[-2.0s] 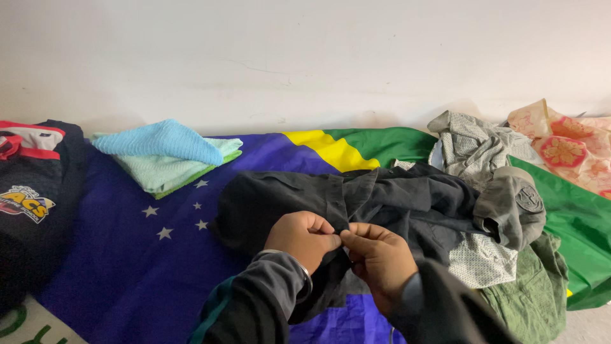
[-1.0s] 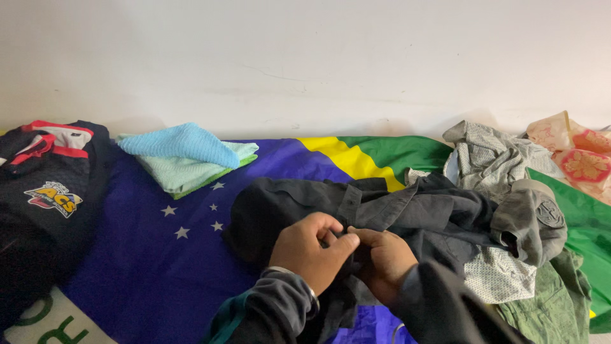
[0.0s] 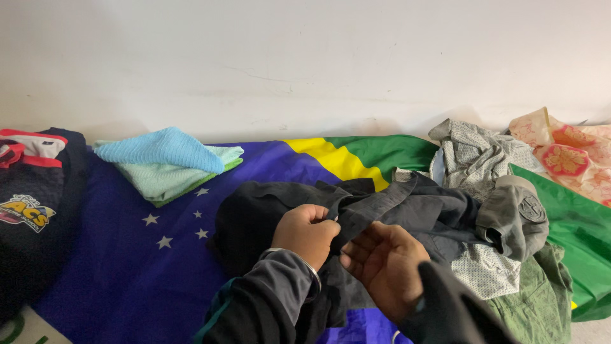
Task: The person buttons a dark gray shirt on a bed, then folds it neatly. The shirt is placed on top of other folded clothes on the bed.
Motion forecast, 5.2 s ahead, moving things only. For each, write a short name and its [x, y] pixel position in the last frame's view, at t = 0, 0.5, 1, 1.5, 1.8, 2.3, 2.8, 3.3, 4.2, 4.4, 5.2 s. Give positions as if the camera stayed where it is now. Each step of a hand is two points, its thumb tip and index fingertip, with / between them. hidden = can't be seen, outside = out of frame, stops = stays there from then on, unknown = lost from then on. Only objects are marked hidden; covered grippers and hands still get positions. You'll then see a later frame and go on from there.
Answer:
left hand: [335, 225]/[335, 221] [344, 227]/[341, 230] [345, 239]/[340, 222] [337, 228]/[332, 222] [333, 226]/[328, 221] [337, 230]/[335, 222] [336, 227]/[338, 223] [350, 232]/[350, 221] [344, 227]/[345, 231] [351, 232]/[349, 235] [355, 246]/[348, 228]
right hand: [376, 222]/[356, 227] [357, 227]/[357, 239] [357, 227]/[361, 235] [360, 224]/[354, 226] [360, 227]/[354, 229] [356, 225]/[349, 230] [353, 226]/[346, 230] [360, 224]/[345, 230] [355, 227]/[353, 232] [357, 228]/[353, 230] [362, 225]/[361, 221]

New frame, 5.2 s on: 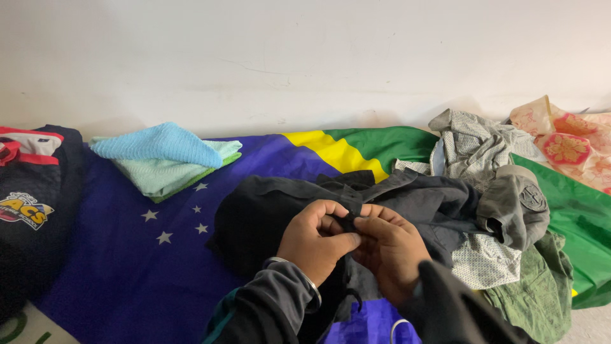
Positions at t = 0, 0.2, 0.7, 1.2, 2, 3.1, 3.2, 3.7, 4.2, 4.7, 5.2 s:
dark gray button-up shirt: [353, 204] [349, 200] [353, 210] [347, 212] [350, 207] [352, 215] [353, 215] [346, 218] [340, 214] stops
left hand: [356, 239]/[348, 220] [343, 224]/[337, 209] [330, 228]/[336, 203] [337, 254]/[341, 226] [341, 256]/[347, 215] [338, 250]/[346, 233] [339, 250]/[351, 239] [328, 243]/[318, 224] [325, 242]/[323, 215] [323, 236]/[322, 216] [315, 231]/[314, 212]
right hand: [362, 218]/[361, 214] [360, 223]/[354, 216] [350, 239]/[349, 231] [358, 233]/[357, 222] [352, 231]/[349, 229] [373, 231]/[364, 235] [374, 229]/[366, 233] [369, 230]/[356, 230] [343, 243]/[346, 247] [346, 234]/[346, 240] [335, 234]/[333, 241]

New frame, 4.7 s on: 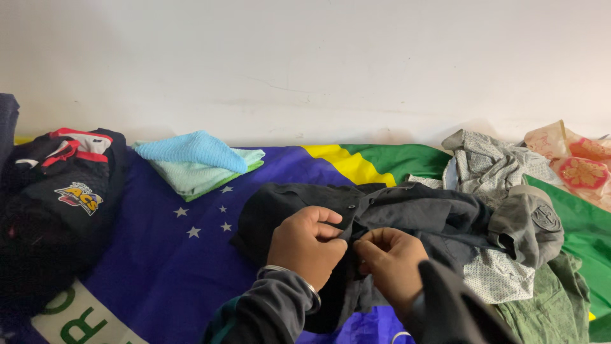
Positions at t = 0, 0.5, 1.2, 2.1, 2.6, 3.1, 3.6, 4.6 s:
dark gray button-up shirt: [355, 220] [353, 219] [358, 219] [360, 219] [359, 219] [354, 214] [353, 216] [340, 243]
left hand: [337, 241]/[337, 222] [330, 235]/[330, 217] [335, 244]/[339, 229] [339, 246]/[335, 224] [346, 252]/[338, 227] [343, 236]/[333, 209] [340, 241]/[326, 204] [300, 293]/[310, 286]
right hand: [359, 243]/[358, 248] [349, 241]/[346, 248] [352, 241]/[347, 247] [354, 243]/[346, 249] [357, 247]/[359, 238] [355, 241]/[363, 233] [361, 254]/[362, 231] [357, 236]/[353, 243]

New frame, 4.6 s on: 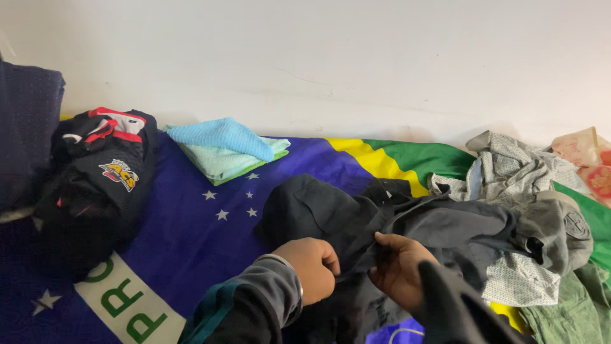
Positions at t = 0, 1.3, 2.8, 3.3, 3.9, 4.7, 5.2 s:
dark gray button-up shirt: [361, 237] [374, 227] [376, 227] [382, 227] [381, 218] [382, 225] [387, 226]
left hand: [321, 283]/[331, 276] [344, 211]/[343, 210] [356, 241]/[358, 220] [370, 244]/[364, 222] [362, 231]/[360, 222] [357, 228]/[368, 227] [375, 246]/[377, 239]
right hand: [377, 232]/[372, 239] [379, 240]/[394, 243] [374, 242]/[382, 242] [375, 243]/[381, 245] [378, 236]/[376, 239] [378, 241]/[373, 246] [380, 244]/[370, 244]

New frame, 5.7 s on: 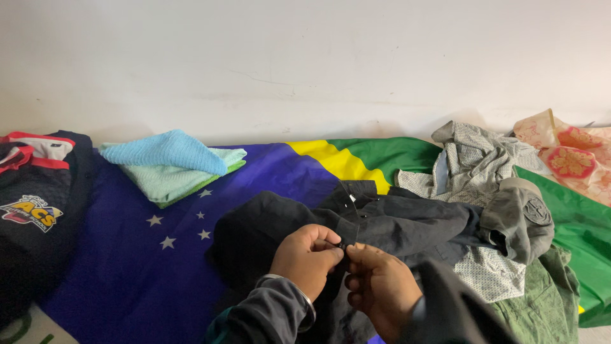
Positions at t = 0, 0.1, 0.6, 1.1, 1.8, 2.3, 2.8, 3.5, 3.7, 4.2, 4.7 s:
dark gray button-up shirt: [353, 232] [353, 233] [350, 237] [351, 252] [342, 252] [339, 256] [345, 252] [348, 240] [347, 240] [345, 245] [343, 247]
left hand: [341, 251]/[339, 239] [341, 249]/[338, 239] [333, 253]/[332, 263] [328, 281]/[324, 285] [322, 272]/[314, 271] [314, 274]/[314, 264] [328, 275]/[330, 263] [343, 267]/[343, 254] [336, 261]/[337, 248] [318, 282]/[316, 267] [316, 283]/[316, 262]
right hand: [353, 248]/[353, 259] [352, 249]/[353, 256] [370, 232]/[379, 230] [357, 291]/[358, 284] [356, 274]/[355, 275] [340, 294]/[344, 282] [348, 274]/[350, 276] [358, 257]/[354, 254] [357, 265]/[355, 261] [336, 281]/[339, 270] [338, 272]/[339, 275]

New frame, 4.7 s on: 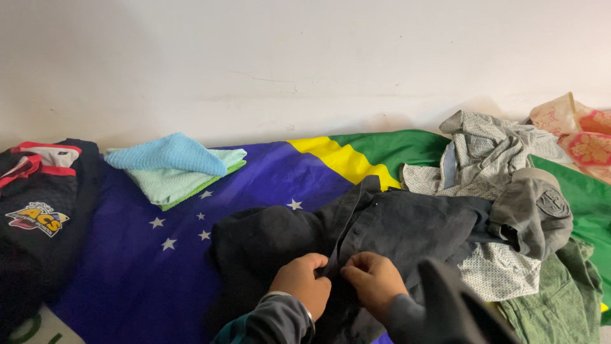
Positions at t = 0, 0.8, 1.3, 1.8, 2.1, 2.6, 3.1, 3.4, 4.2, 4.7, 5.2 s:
dark gray button-up shirt: [347, 244] [350, 241] [351, 241] [355, 237] [355, 239] [353, 241] [353, 242] [346, 242] [365, 220] [368, 222] [368, 228]
left hand: [319, 281]/[320, 260] [338, 277]/[338, 256] [342, 262]/[339, 260] [345, 265]/[347, 252] [345, 268]/[337, 253] [348, 261]/[345, 261] [339, 264]/[342, 272] [356, 284]/[352, 290] [368, 243]/[365, 238] [364, 238]/[361, 236] [363, 242]/[363, 243]
right hand: [344, 269]/[345, 272] [358, 261]/[353, 265] [357, 257]/[352, 261] [356, 259]/[349, 264] [359, 261]/[354, 260] [357, 261]/[351, 263] [367, 244]/[366, 246] [361, 245]/[365, 264] [373, 232]/[369, 241] [373, 234]/[373, 242] [374, 241]/[373, 242]

